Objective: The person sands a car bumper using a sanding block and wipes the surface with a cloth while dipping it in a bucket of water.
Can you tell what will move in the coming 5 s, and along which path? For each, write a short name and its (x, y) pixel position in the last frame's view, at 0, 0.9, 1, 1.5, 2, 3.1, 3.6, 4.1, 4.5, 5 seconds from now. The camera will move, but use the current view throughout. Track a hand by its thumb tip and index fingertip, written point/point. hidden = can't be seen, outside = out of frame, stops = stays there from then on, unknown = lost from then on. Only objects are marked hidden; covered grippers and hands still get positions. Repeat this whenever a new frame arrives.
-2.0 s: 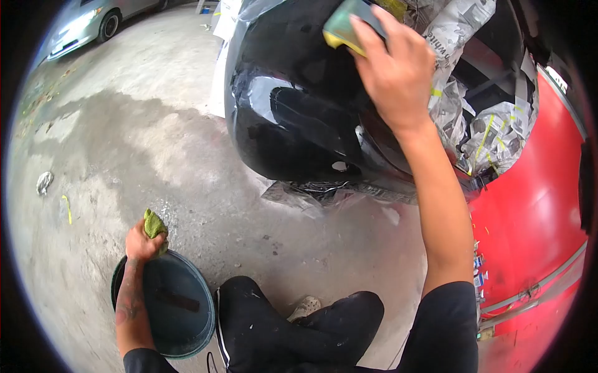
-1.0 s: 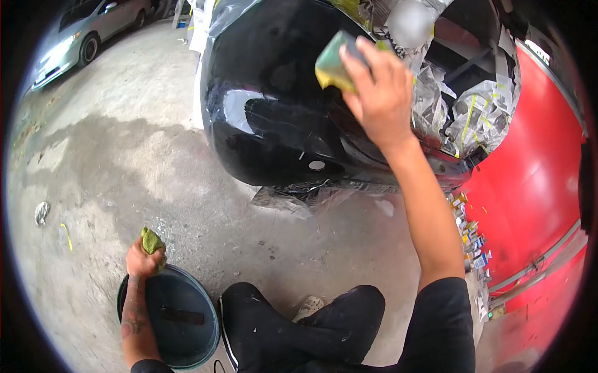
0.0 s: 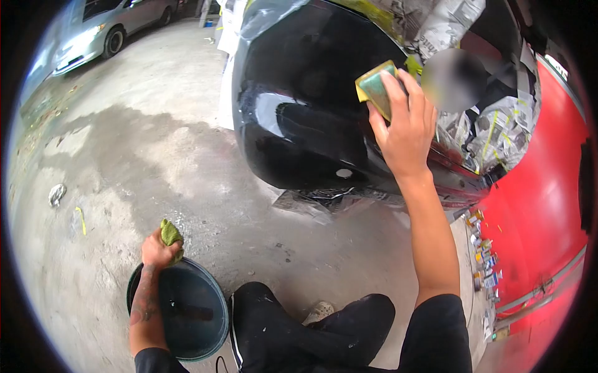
green and yellow sanding block with sandpaper: (377, 88) (374, 103) (383, 82) (371, 50) (370, 47) (310, 30) (253, 51) (251, 49) (303, 29) (295, 32)
right hand: (375, 110)/(381, 74) (372, 122)/(374, 99) (380, 104)/(386, 80) (373, 80)/(372, 52) (374, 72)/(368, 45) (325, 43)/(321, 20) (266, 54)/(270, 47) (265, 50)/(271, 44) (316, 41)/(312, 19) (306, 39)/(300, 20)

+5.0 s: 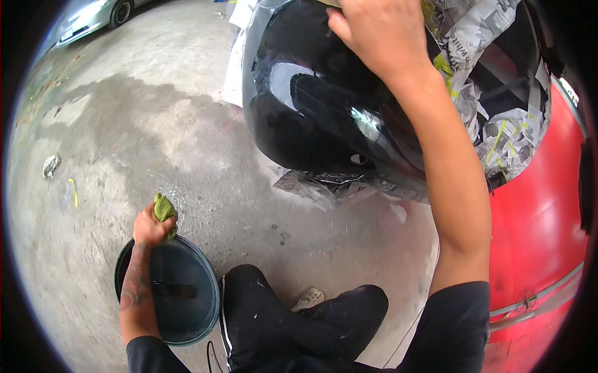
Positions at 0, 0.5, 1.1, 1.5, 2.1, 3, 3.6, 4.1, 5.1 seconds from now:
green and yellow sanding block with sandpaper: (333, 3) (363, 15) (380, 105) (348, 239) (337, 246) (339, 249) (343, 134) (303, 92) (257, 55)
green cloth: (165, 212) (164, 212) (165, 212) (162, 211) (188, 309) (328, 92) (138, 221) (139, 217) (137, 216)
left hand: (172, 219)/(163, 209) (172, 218)/(162, 209) (172, 218)/(163, 208) (171, 217)/(163, 207) (196, 311)/(188, 303) (327, 106)/(331, 71) (149, 230)/(141, 220) (147, 224)/(141, 215) (144, 224)/(138, 215)
right hand: (343, 13)/outside (377, 35)/(378, 3) (381, 131)/(386, 102) (342, 253)/(351, 235) (332, 260)/(339, 241) (336, 261)/(340, 243) (350, 157)/(350, 127) (312, 113)/(307, 86) (263, 68)/(254, 63)

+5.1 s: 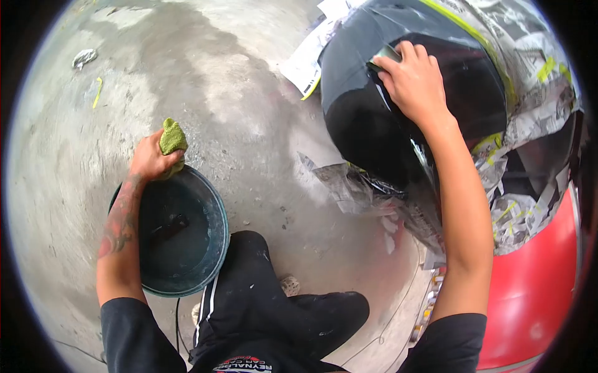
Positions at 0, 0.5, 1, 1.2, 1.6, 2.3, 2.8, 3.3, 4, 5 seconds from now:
green and yellow sanding block with sandpaper: (386, 59) (379, 69) (373, 46) (375, 56) (378, 67) (377, 64) (375, 64) (387, 45) (374, 61) (391, 57)
right hand: (386, 71)/(381, 63) (379, 84)/(373, 72) (378, 57)/(373, 53) (379, 63)/(373, 59) (388, 82)/(375, 70) (386, 80)/(373, 67) (379, 78)/(372, 68) (398, 44)/(387, 35) (382, 73)/(370, 62) (398, 68)/(401, 65)

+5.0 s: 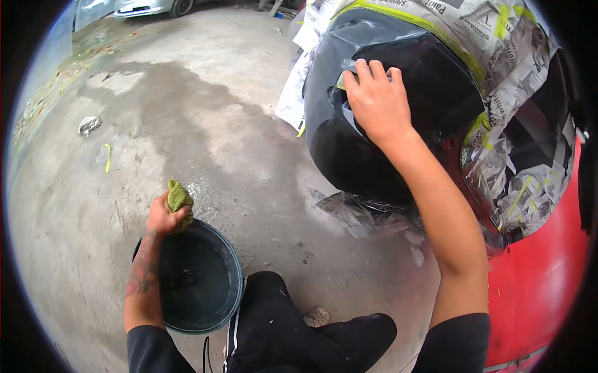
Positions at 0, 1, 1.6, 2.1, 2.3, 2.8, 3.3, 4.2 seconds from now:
green and yellow sanding block with sandpaper: (345, 81) (381, 52) (391, 72) (421, 54) (426, 56) (432, 61) (427, 57) (459, 109)
right hand: (355, 89)/(356, 86) (390, 62)/(384, 47) (400, 87)/(394, 69) (423, 76)/(425, 50) (430, 80)/(431, 53) (435, 82)/(438, 56) (431, 78)/(432, 53) (454, 130)/(465, 105)

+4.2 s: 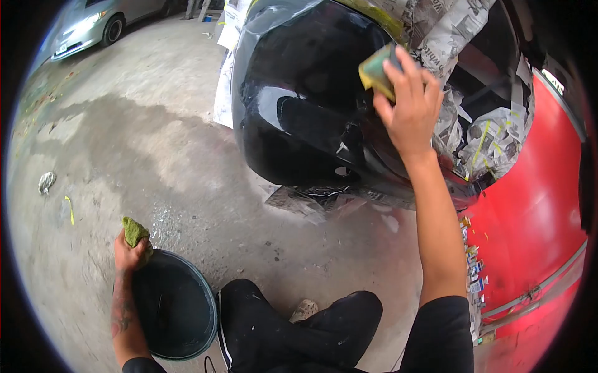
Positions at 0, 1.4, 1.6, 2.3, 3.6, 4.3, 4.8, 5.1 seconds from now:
green and yellow sanding block with sandpaper: (380, 71) (312, 22) (305, 20) (381, 88) (381, 101) (339, 135) (333, 133) (320, 105)
right hand: (380, 94)/(385, 64) (320, 37)/(326, 17) (315, 35)/(320, 17) (377, 110)/(385, 85) (381, 124)/(384, 100) (340, 165)/(342, 132) (337, 157)/(335, 132) (325, 127)/(323, 105)

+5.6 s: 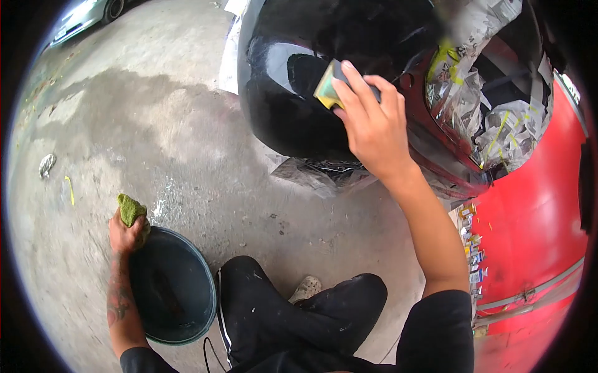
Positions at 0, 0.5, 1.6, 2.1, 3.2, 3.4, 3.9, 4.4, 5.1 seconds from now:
green and yellow sanding block with sandpaper: (334, 85) (313, 69) (286, 7) (323, 41) (397, 53) (401, 13) (343, 25) outside (256, 10)
right hand: (337, 111)/(336, 83) (321, 89)/(315, 67) (296, 29)/(292, 5) (333, 66)/(328, 37) (397, 72)/(402, 49) (402, 44)/(407, 16) (357, 44)/(346, 20) (361, 17)/outside (264, 23)/(262, 13)

